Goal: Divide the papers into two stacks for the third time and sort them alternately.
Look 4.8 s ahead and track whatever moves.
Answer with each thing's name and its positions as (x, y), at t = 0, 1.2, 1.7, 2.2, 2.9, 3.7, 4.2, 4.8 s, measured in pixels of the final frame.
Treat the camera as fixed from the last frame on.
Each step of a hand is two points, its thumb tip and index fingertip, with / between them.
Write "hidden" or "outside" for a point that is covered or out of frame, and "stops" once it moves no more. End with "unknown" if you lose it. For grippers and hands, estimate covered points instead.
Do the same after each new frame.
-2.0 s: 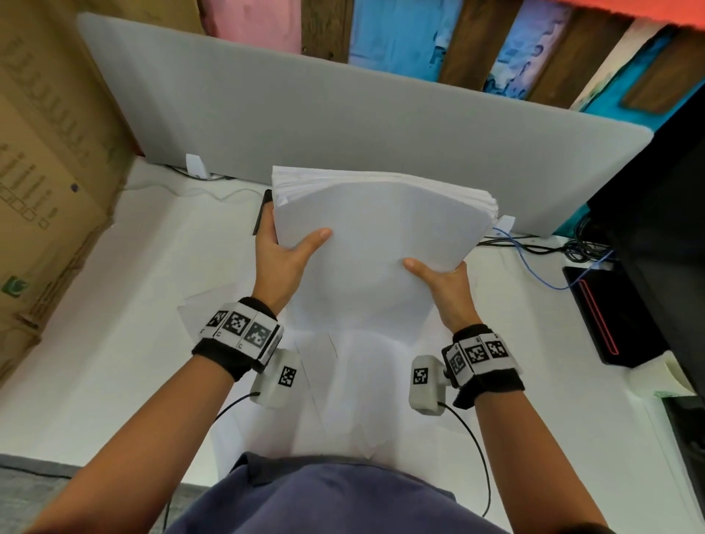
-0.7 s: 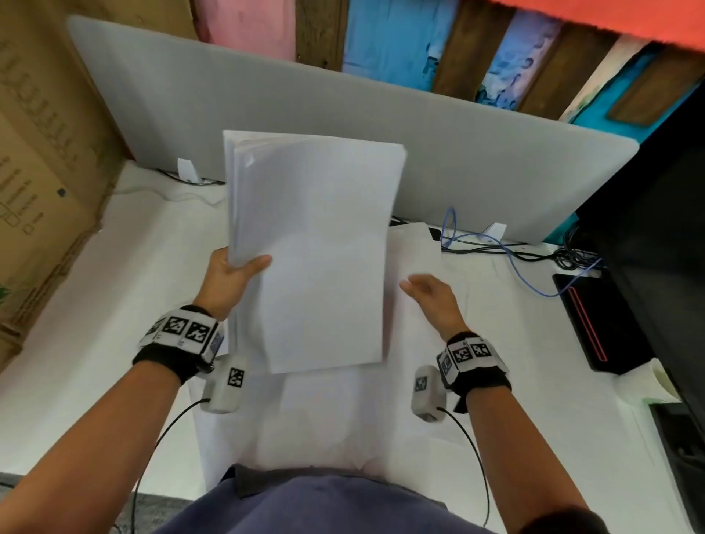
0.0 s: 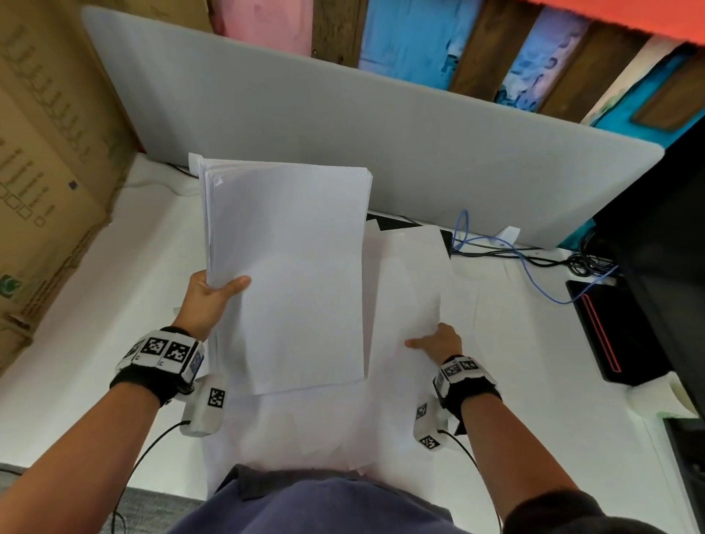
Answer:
thick stack of white paper: (289, 275) (292, 275) (318, 267) (349, 265) (381, 246) (379, 243) (390, 256) (393, 264)
bunch of loose white sheets: (405, 319) (460, 283) (545, 183) (369, 226) (398, 194) hidden hidden hidden
left hand: (248, 278)/(247, 268) (252, 277)/(252, 266) (278, 265)/(276, 252) (286, 257)/(295, 264) (334, 253)/(321, 222) (340, 236)/(320, 206) (350, 201)/(326, 181) (325, 179)/(318, 157)
right hand: (405, 341)/(436, 331) (527, 272)/(529, 266) (563, 260)/(566, 255) (394, 287)/(398, 278) (418, 272)/(432, 246) (408, 264)/(428, 235) (448, 222)/(460, 214) (486, 213)/(493, 190)

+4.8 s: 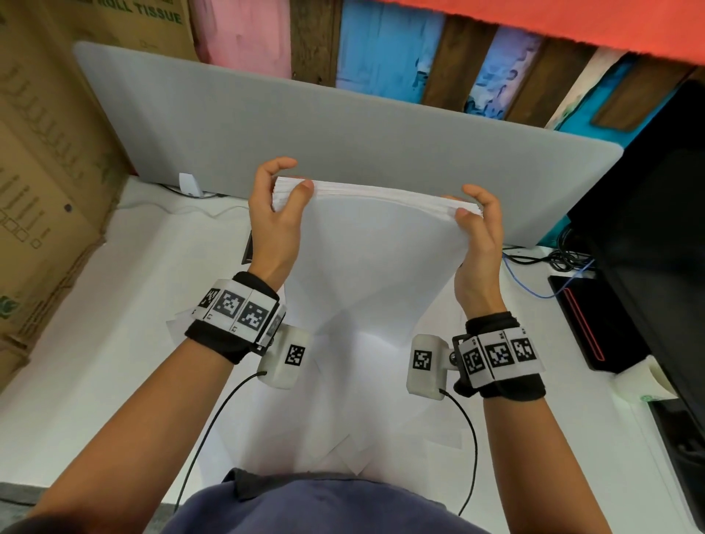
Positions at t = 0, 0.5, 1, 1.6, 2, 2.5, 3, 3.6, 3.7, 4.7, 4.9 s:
thick stack of white paper: (372, 262) (366, 246) (364, 262) (334, 257) (289, 277) (283, 277) (277, 275) (270, 271) (273, 272) (354, 264) (354, 262)
bunch of loose white sheets: hidden hidden hidden hidden (406, 323) (400, 319) (401, 297) (489, 229) (498, 210) (373, 216) (365, 241)
left hand: (305, 187)/(298, 167) (308, 244)/(293, 218) (300, 246)/(283, 218) (288, 268)/(282, 248) (255, 286)/(247, 272) (248, 284)/(246, 271) (241, 284)/(235, 271) (235, 280)/(230, 268) (241, 277)/(236, 267) (309, 245)/(283, 218) (302, 243)/(277, 209)
right hand: (453, 211)/(458, 189) (401, 266)/(407, 253) (396, 277)/(407, 259) (380, 269)/(384, 255) (411, 347)/(450, 329) (391, 351)/(425, 338) (411, 333)/(426, 329) (486, 280)/(500, 276) (490, 263)/(501, 252) (390, 265)/(412, 230) (410, 251)/(432, 214)

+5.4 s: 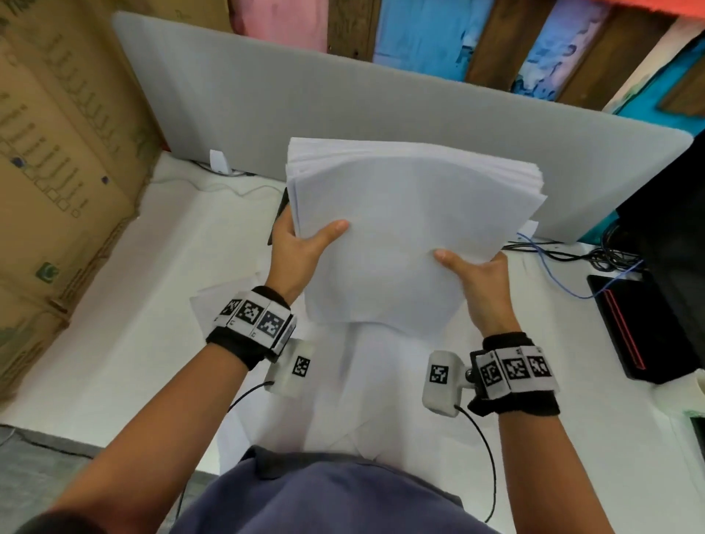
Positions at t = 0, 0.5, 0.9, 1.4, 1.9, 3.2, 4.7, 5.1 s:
thick stack of white paper: (399, 237) (472, 232) (515, 220) (512, 214) (510, 240) (398, 237) (412, 231) (464, 184)
bunch of loose white sheets: hidden (326, 309) (341, 305) (358, 313) (327, 211) (409, 226) hidden hidden
bunch of loose white sheets: hidden (239, 327) (239, 327) (239, 327) (239, 327) (239, 327) (239, 327) (308, 346)
left hand: (340, 223)/(323, 200) (310, 322)/(273, 293) (328, 326)/(272, 289) (316, 307)/(309, 301) (275, 214)/(276, 218) (348, 241)/(322, 208) (292, 293)/(269, 268) (266, 335)/(213, 309)
right hand: (435, 256)/(449, 238) (489, 272)/(494, 261) (529, 268)/(543, 251) (521, 263)/(533, 253) (513, 271)/(520, 261) (420, 267)/(436, 246) (435, 257)/(448, 246) (487, 229)/(517, 229)

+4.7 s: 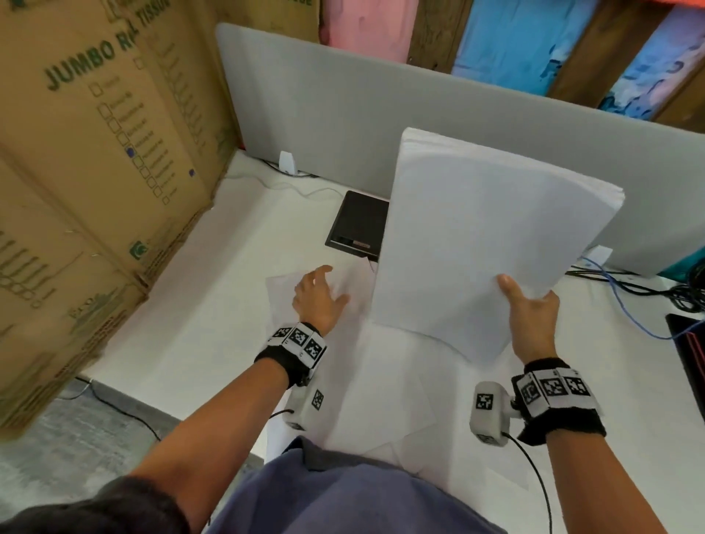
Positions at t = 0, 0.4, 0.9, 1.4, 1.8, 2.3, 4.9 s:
thick stack of white paper: (479, 244) (542, 201) (546, 233) (548, 259) (546, 257) (557, 261) (463, 310)
bunch of loose white sheets: (347, 352) (351, 348) (358, 312) (344, 268) (366, 290) (339, 207) (470, 303)
left hand: (348, 293)/(328, 267) (317, 330)/(271, 300) (312, 262)/(316, 259) (305, 245)/(302, 240) (320, 305)/(316, 296) (287, 225)/(289, 212) (409, 273)/(399, 261)
right hand: (502, 274)/(517, 263) (565, 250)/(598, 253) (560, 264)/(584, 261) (567, 280)/(578, 273) (562, 279)/(576, 268) (587, 277)/(599, 274) (524, 305)/(568, 291)

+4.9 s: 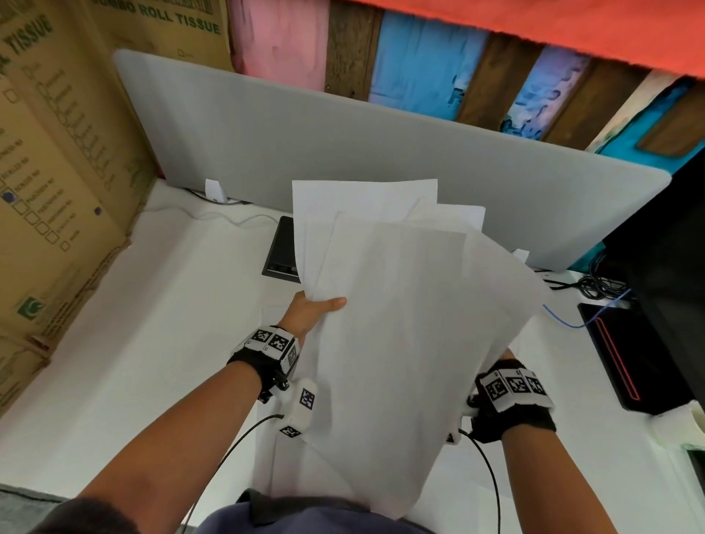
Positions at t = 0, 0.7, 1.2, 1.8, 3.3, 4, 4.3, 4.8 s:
thick stack of white paper: (402, 330) (377, 274) (380, 278) (384, 278) (392, 278) (400, 288) (399, 289) (386, 285)
bunch of loose white sheets: (402, 330) (373, 252) (379, 259) (389, 256) hidden hidden hidden hidden
left hand: (347, 299)/(336, 288) (329, 257)/(310, 246) (328, 281)/(313, 257) (328, 261)/(316, 228) (346, 240)/(326, 207) (335, 175)/(311, 171) (330, 184)/(309, 173) (345, 264)/(317, 228)
right hand: (456, 320)/(493, 301) (425, 293)/(433, 279) (416, 309)/(437, 285) (451, 288)/(456, 248) (432, 282)/(456, 249) (528, 240)/(471, 223) (508, 241)/(474, 228) (413, 307)/(425, 281)

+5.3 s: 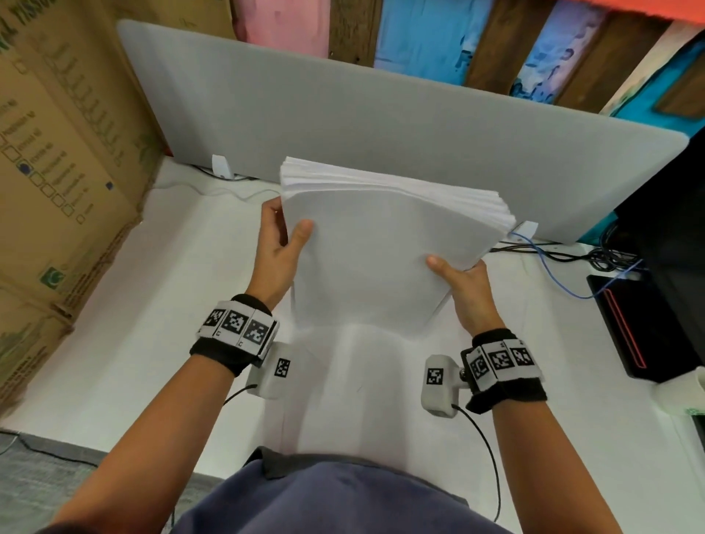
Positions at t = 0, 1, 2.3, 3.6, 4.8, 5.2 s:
thick stack of white paper: (383, 249) (381, 247) (377, 212) (304, 258) (320, 259) (336, 264)
bunch of loose white sheets: hidden hidden (385, 396) (433, 320) (587, 160) (561, 130)
left hand: (310, 217)/(298, 202) (318, 259)/(300, 235) (338, 257)/(327, 226) (268, 275)/(261, 278) (283, 269)/(282, 262) (300, 266)/(299, 259)
right hand: (420, 261)/(436, 238) (403, 280)/(411, 263) (420, 243)/(437, 234) (436, 337)/(474, 335) (565, 238)/(583, 231) (589, 181)/(609, 170)

